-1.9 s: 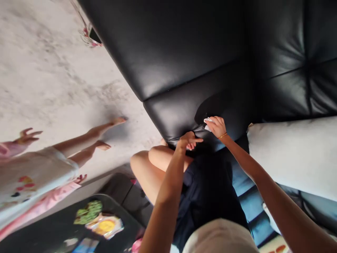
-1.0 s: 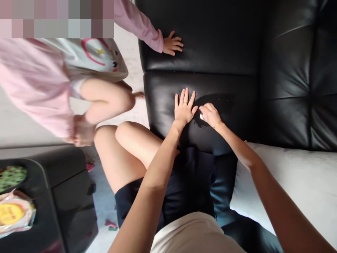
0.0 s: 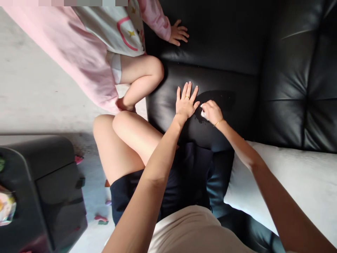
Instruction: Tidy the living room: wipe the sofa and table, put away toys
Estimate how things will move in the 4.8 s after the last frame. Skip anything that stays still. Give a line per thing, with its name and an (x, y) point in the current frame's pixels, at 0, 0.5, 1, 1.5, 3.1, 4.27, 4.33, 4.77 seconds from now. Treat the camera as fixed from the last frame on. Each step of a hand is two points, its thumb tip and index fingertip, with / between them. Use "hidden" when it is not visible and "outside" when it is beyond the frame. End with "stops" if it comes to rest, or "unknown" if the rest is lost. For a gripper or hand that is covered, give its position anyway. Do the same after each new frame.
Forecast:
white wet wipe: (203, 113) (207, 109) (206, 110) (216, 107) (216, 101) hidden hidden (184, 63)
right hand: (205, 104)/(202, 106) (209, 102)/(206, 102) (216, 100)/(211, 98) (222, 96)/(219, 98) (223, 89)/(220, 89) unknown

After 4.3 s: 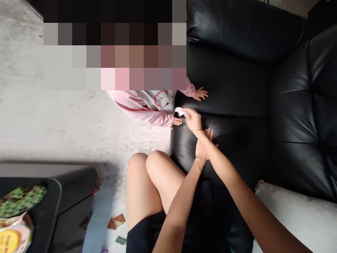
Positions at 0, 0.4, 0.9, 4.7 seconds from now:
white wet wipe: hidden (206, 114) (210, 119) (298, 102)
left hand: (216, 144)/(212, 131) (216, 144)/(212, 132) (217, 145)/(213, 133) (228, 129)/(227, 120)

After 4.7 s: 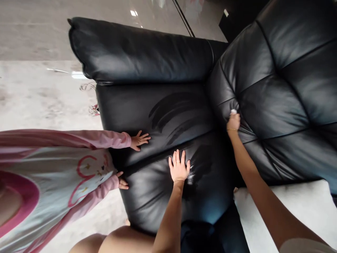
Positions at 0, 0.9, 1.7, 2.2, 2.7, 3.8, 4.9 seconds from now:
white wet wipe: (233, 112) (233, 117) (198, 139) (207, 134) (187, 143) (205, 135) (166, 156)
right hand: (222, 122)/(219, 119) (235, 120)/(231, 116) (198, 140)/(196, 141) (208, 135)/(205, 135) (187, 144)/(184, 147) (208, 135)/(205, 135) (167, 155)/(167, 159)

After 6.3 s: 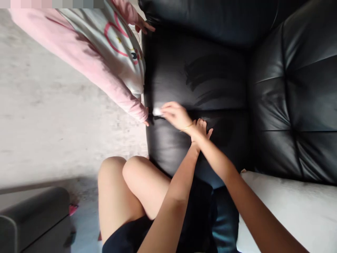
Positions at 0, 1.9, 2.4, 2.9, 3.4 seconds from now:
white wet wipe: (157, 111) (222, 55) outside outside outside
left hand: (211, 129)/(205, 123) (180, 64)/(181, 63) (187, 54)/(187, 44) (187, 47)/(188, 41) outside
right hand: (168, 114)/(162, 115) (216, 56)/(214, 54) outside outside outside

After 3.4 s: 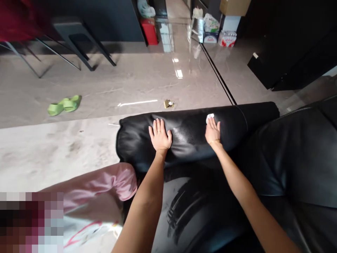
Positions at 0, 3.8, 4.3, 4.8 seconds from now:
white wet wipe: (210, 118) outside outside outside
left hand: (169, 129)/(161, 119) outside outside outside
right hand: (200, 130)/(198, 123) outside outside outside

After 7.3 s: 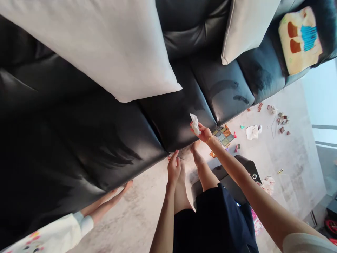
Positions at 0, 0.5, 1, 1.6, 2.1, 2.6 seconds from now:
white wet wipe: (195, 124) (245, 143) (252, 167) (260, 210) (260, 204) (241, 193)
left hand: (178, 157)/(178, 149) (245, 148)/(248, 147) (251, 166)/(256, 167) (270, 179)/(267, 181) (283, 184)/(280, 184) (256, 167)/(254, 167)
right hand: (197, 127)/(190, 122) (245, 136)/(243, 139) (259, 166)/(254, 164) (264, 204)/(258, 201) (263, 196)/(258, 196) (242, 189)/(240, 189)

